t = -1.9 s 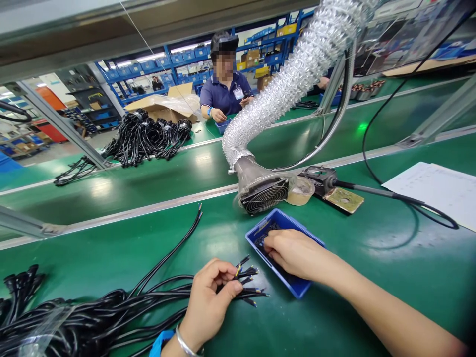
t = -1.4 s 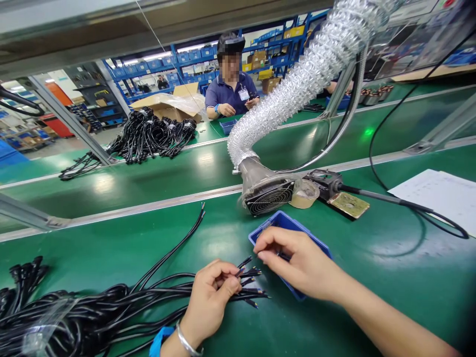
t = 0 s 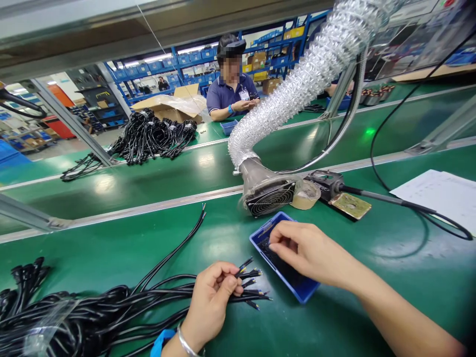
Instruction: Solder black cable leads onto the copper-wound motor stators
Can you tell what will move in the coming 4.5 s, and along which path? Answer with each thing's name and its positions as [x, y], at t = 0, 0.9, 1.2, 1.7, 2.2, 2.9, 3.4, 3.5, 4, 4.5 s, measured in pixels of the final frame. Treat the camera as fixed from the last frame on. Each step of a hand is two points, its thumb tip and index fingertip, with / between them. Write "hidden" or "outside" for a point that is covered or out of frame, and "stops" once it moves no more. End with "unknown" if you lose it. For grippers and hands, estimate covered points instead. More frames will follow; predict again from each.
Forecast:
black power cable: [225, 280] [228, 289] [227, 285] hidden hidden hidden hidden hidden hidden hidden
black power cable: [170, 258] [170, 258] [170, 258] [192, 260] [213, 280] [214, 284] [217, 285] [217, 285] [215, 288] [222, 290]
left hand: [238, 275]/[237, 276] [243, 283]/[239, 283] [249, 289]/[247, 279] [210, 241]/[211, 240] [240, 275]/[241, 275] [242, 286]/[240, 286] [237, 281]/[236, 278] [238, 283]/[236, 279] [237, 284]/[233, 283] [243, 289]/[232, 285]
right hand: [274, 245]/[277, 253] [255, 283]/[240, 283] [280, 251]/[274, 257] [275, 253]/[273, 256] [262, 267]/[265, 277] [248, 281]/[250, 288] [247, 264]/[243, 262] [243, 267]/[240, 263] [245, 270]/[239, 261] [248, 285]/[231, 269]

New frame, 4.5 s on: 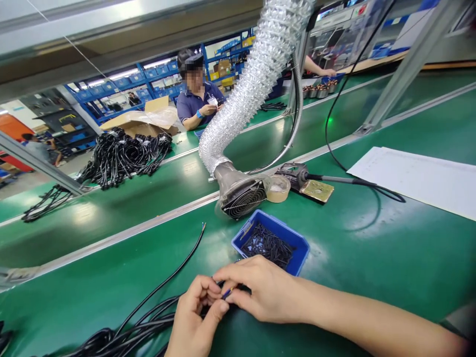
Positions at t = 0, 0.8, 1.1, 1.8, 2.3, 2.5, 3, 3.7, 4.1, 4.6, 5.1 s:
black power cable: [205, 307] [193, 304] [192, 304] [206, 305] hidden hidden hidden hidden hidden hidden hidden
black power cable: [167, 281] [167, 281] [167, 281] [167, 281] [166, 287] [184, 300] [204, 293] [210, 294] stops
left hand: [227, 300]/[219, 298] [216, 287]/[219, 287] [217, 288]/[220, 289] [230, 299]/[227, 302] [210, 241]/[212, 238] [226, 263]/[230, 268] [227, 282]/[230, 283] [232, 287]/[226, 280] [229, 284]/[229, 283] [230, 287]/[223, 287] [227, 286]/[227, 285]
right hand: [232, 295]/[213, 282] [237, 266]/[234, 272] [233, 273]/[229, 278] [246, 272]/[234, 268] [257, 254]/[260, 261] [257, 248]/[256, 255] [238, 273]/[224, 266] [234, 274]/[230, 271] [232, 269]/[228, 273] [233, 284]/[222, 282] [257, 252]/[256, 257]

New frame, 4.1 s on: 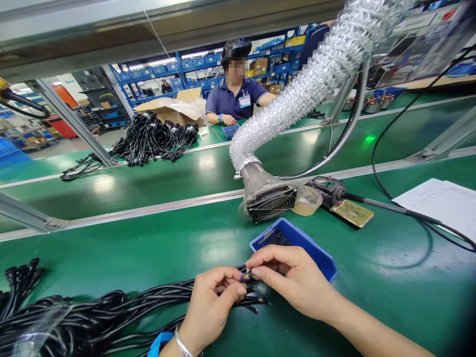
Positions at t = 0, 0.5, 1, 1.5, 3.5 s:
bundle of black power cables: [86, 320] [86, 320] [86, 320] [86, 320] [101, 338]
left hand: [245, 283]/[244, 282] [246, 286]/[237, 284] [241, 284]/[241, 283] [241, 288]/[247, 286] outside/[18, 330]
right hand: [254, 269]/[249, 272] [251, 284]/[240, 279] [274, 259]/[271, 264] [260, 287]/[262, 299] [223, 285]/[193, 276]

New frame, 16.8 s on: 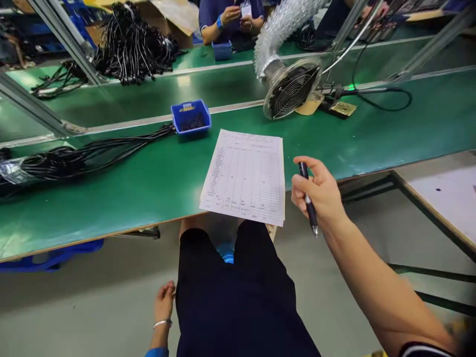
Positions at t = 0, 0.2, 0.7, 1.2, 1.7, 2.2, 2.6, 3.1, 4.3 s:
printed paper forms: [245, 176] [245, 176] [254, 172] [246, 154] [239, 148] [236, 149] [236, 151] [240, 153] [244, 149]
black pen: [309, 198] [303, 203] [253, 130] [258, 117] [257, 125] [252, 126] [250, 130] [250, 131] [267, 116]
left hand: [169, 283]/[169, 286] [155, 251]/[154, 251] [227, 210]/[227, 189] [250, 182]/[254, 168] [247, 164]/[250, 163] [248, 164]/[249, 162] [249, 167]/[252, 162] [248, 169]/[253, 162] [247, 164]/[250, 162]
right hand: [288, 180]/[292, 163] [289, 177]/[283, 166] [250, 140]/[253, 136] [253, 102]/[243, 126] [241, 127]/[247, 134] [234, 133]/[233, 138] [233, 138]/[234, 139] [235, 141]/[235, 142] [249, 128]/[251, 128]

